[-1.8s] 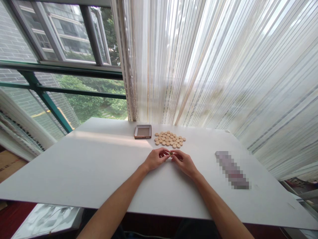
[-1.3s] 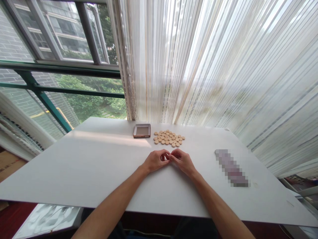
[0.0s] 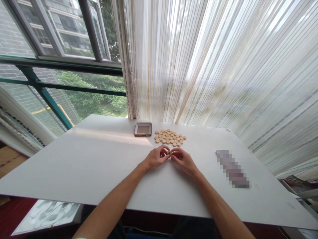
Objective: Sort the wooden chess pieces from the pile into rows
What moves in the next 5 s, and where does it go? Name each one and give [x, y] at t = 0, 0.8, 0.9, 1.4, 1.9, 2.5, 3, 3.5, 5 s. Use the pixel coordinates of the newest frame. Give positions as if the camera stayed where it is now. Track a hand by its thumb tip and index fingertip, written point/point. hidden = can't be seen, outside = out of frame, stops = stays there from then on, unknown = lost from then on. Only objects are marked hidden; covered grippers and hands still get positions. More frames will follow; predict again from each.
left hand: [170, 157]/[170, 151] [168, 152]/[169, 152] [167, 151]/[169, 152] [169, 154]/[169, 151] [170, 157]/[170, 152] stops

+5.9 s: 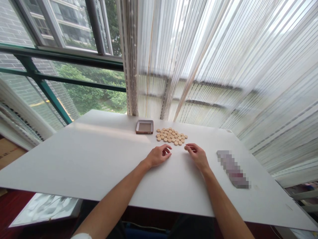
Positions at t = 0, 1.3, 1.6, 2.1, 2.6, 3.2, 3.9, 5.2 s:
round wooden chess piece: [180, 143] [180, 143] [180, 143] [179, 145] [170, 155] [168, 156] [174, 149] [173, 150]
left hand: [170, 155]/[172, 150] [170, 154]/[172, 151] [170, 154]/[172, 151] [171, 155]/[172, 152] [169, 149]/[169, 149] [166, 146]/[166, 145] [168, 148]/[168, 149] [170, 151]/[170, 149]
right hand: [187, 146]/[186, 146] [188, 147]/[186, 147] [182, 150]/[181, 143] [180, 150]/[178, 147] [172, 157]/[170, 153] [169, 158]/[167, 156] [175, 151]/[173, 148] [174, 152]/[172, 150]

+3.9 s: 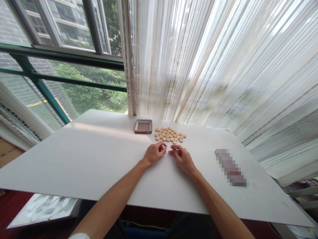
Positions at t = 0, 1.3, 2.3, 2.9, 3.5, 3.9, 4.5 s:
left hand: [166, 148]/[167, 148] [169, 151]/[169, 149] [169, 152]/[169, 150] stops

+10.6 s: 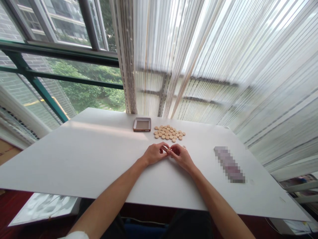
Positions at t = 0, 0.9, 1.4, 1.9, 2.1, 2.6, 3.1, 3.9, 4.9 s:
round wooden chess piece: [168, 151] [168, 149] [169, 150] [178, 143] [185, 144] [183, 145] [189, 147] [188, 148] [187, 149]
right hand: [169, 150]/[170, 150] [170, 150]/[169, 149] [170, 149]/[169, 151] [180, 144]/[180, 140] [186, 141]/[185, 139] [184, 142]/[182, 140] [190, 144]/[189, 145] [190, 144]/[189, 144] [184, 146]/[183, 146]

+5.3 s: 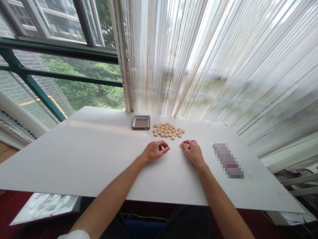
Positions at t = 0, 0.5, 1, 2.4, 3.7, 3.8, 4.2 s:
round wooden chess piece: [173, 138] [173, 138] [170, 143] [168, 148] stops
right hand: [184, 143]/[182, 143] [179, 142]/[179, 137] [171, 148]/[168, 145] [170, 151]/[170, 149] [171, 149]/[169, 145] stops

